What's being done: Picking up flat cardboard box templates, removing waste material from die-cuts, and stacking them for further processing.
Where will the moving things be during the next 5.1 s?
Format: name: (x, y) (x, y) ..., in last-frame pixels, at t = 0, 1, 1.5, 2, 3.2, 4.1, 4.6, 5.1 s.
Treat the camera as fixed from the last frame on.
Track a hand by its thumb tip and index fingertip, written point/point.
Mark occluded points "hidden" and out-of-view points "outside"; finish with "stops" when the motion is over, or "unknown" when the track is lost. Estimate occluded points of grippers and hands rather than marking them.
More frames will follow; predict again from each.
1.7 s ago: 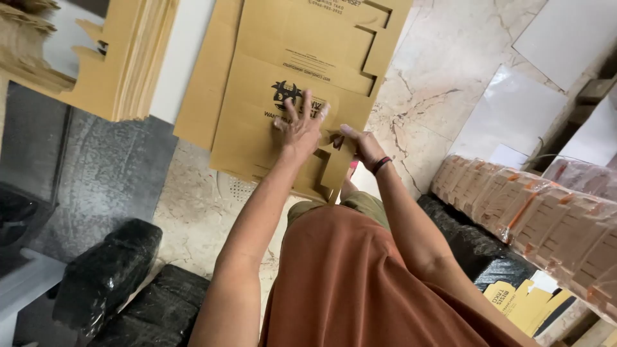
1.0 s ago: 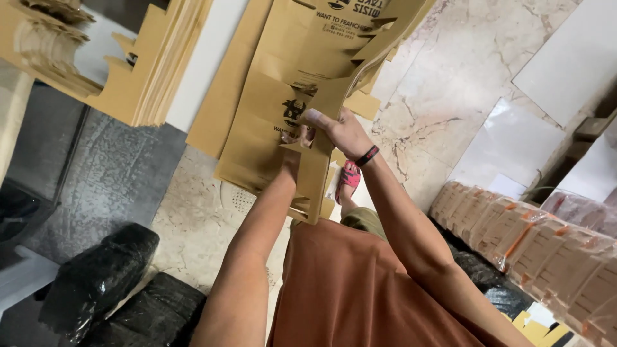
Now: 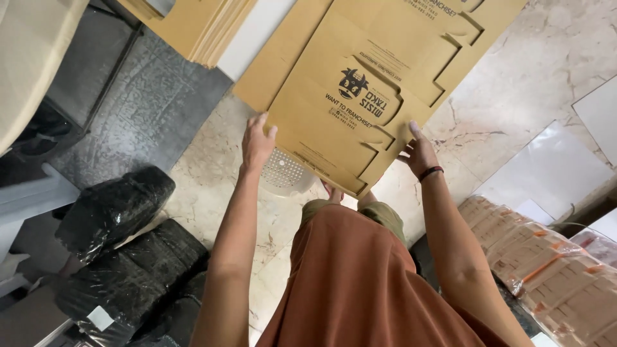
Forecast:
die-cut brown cardboard sheets: (390, 58) (380, 109) (395, 125) (421, 128) (468, 105) (358, 70) (355, 69) (351, 81)
left hand: (275, 127)/(267, 113) (347, 181)/(327, 179) (380, 195)/(378, 184) (414, 195)/(412, 180) (375, 132)/(384, 130) (350, 154)/(350, 141) (374, 128)/(374, 131) (426, 128)/(425, 132)
right hand: (411, 119)/(400, 127) (435, 105)/(437, 109) (453, 97)/(446, 98) (563, 229)/(493, 208) (585, 170)/(581, 158) outside outside (476, 1)/outside

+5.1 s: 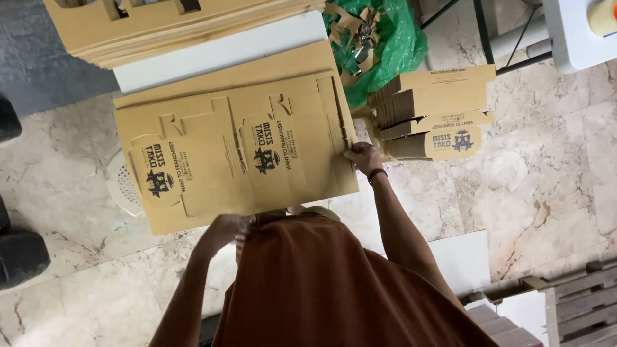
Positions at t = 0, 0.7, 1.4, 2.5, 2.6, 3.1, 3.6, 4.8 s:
die-cut brown cardboard sheets: (236, 152) (236, 154) (233, 141) (234, 139) (235, 139) (238, 140) (240, 142) (253, 142)
left hand: (253, 226)/(254, 227) (344, 163)/(335, 130) (347, 159)/(329, 122) (351, 162)/(332, 123) (340, 161)/(333, 123) (334, 156)/(330, 127) (294, 173)/(317, 150) (303, 157)/(328, 151)
right hand: (342, 153)/(353, 148) (344, 157)/(352, 154) (347, 176)/(358, 173) (351, 174)/(361, 182) (350, 176)/(359, 185) (353, 173)/(362, 189) (309, 179)/(301, 182) (308, 170)/(301, 183)

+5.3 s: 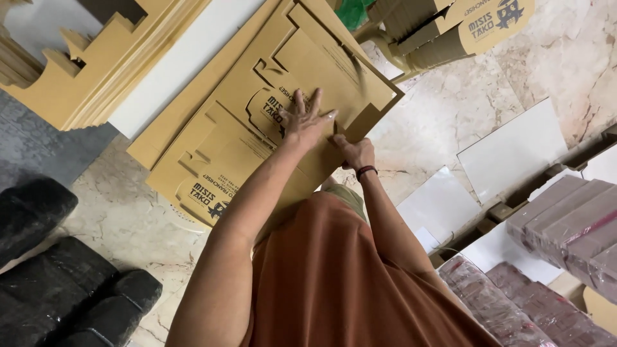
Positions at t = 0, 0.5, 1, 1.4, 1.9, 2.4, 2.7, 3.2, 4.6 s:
left hand: (307, 125)/(338, 112) (313, 127)/(335, 113) (320, 128)/(337, 117) (313, 131)/(333, 112) (308, 146)/(310, 106) (308, 143)/(311, 105) (310, 147)/(311, 107) (290, 138)/(312, 111) (396, 124)/(388, 106)
right hand: (338, 138)/(343, 146) (328, 136)/(331, 150) (326, 145)/(337, 156) (335, 140)/(340, 146) (333, 142)/(334, 150) (328, 137)/(329, 143) (328, 143)/(331, 158) (332, 138)/(338, 141) (385, 103)/(387, 88)

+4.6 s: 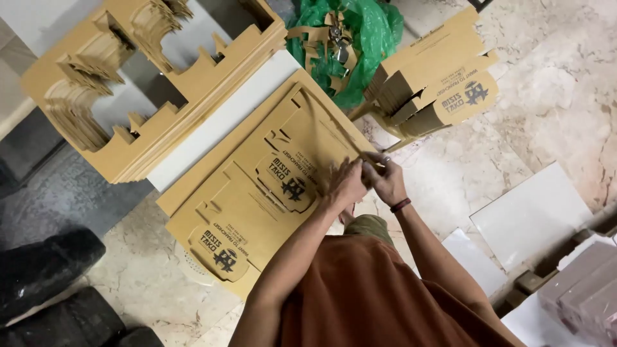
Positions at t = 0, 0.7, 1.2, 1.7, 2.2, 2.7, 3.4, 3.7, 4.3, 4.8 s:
flat printed cardboard box template: (310, 159) (317, 149) (338, 140) (421, 112) (299, 164) (307, 163) (460, 78) (440, 67) (446, 67) (446, 67)
left hand: (372, 181)/(366, 166) (360, 193)/(353, 192) (345, 194)/(340, 194) (346, 175)/(322, 144) (269, 180)/(256, 169) (274, 191)/(266, 196) (433, 107)/(418, 99) (428, 113)/(404, 99) (426, 117)/(412, 108) (401, 227)/(394, 213)
right hand: (362, 163)/(364, 152) (360, 146)/(362, 151) (375, 148)/(380, 146) (423, 146)/(426, 152) (362, 168)/(369, 161) (372, 142)/(366, 137) (499, 35)/(518, 20) (475, 56)/(474, 56) (510, 40)/(509, 32) (499, 185)/(494, 178)

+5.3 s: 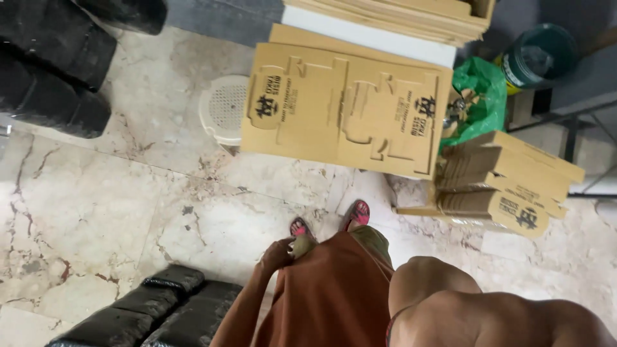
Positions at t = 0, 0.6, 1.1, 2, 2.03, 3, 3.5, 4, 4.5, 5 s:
die-cut brown cardboard sheets: (342, 111) (342, 111) (342, 111) (334, 105) (333, 107) (344, 107) (346, 102) (351, 99) (349, 108) (352, 107)
left hand: (295, 254)/(295, 238) (281, 238)/(291, 216) (256, 152)/(239, 158) (231, 118)/(224, 108) (232, 118)/(225, 107) (325, 131)/(317, 108) (303, 128)/(334, 117) (303, 129)/(339, 112) (310, 130)/(338, 121) (310, 132)/(338, 120)
right hand: (385, 196)/(391, 204) (241, 119)/(250, 116) (335, 138)/(334, 139) (338, 138)/(335, 147) (337, 137)/(334, 147) (354, 148)/(354, 157) (310, 133)/(306, 140) (317, 139)/(308, 142) (311, 148)/(303, 157) (314, 137)/(307, 145)

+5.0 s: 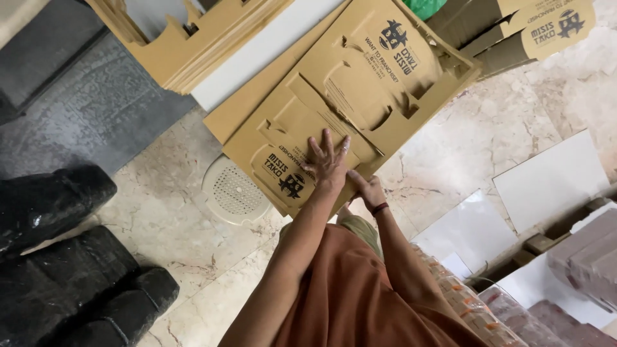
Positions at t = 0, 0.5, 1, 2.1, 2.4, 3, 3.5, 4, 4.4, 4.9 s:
die-cut brown cardboard sheets: (342, 111) (341, 116) (341, 122) (344, 114) (344, 125) (343, 116) (347, 115) (340, 116) (347, 110) (377, 86)
left hand: (339, 170)/(348, 137) (335, 167)/(348, 139) (328, 193)/(336, 153) (325, 178)/(339, 154) (322, 175)/(339, 154) (281, 192)/(266, 199) (282, 192)/(266, 208) (282, 202)/(268, 202) (282, 194)/(288, 202) (240, 178)/(244, 185)
right hand: (347, 172)/(347, 180) (344, 176)/(343, 182) (336, 189)/(337, 193) (330, 186)/(334, 189) (323, 190)/(332, 181) (333, 193)/(342, 191) (403, 163)/(402, 169) (413, 31)/(427, 31) (422, 31)/(438, 37) outside

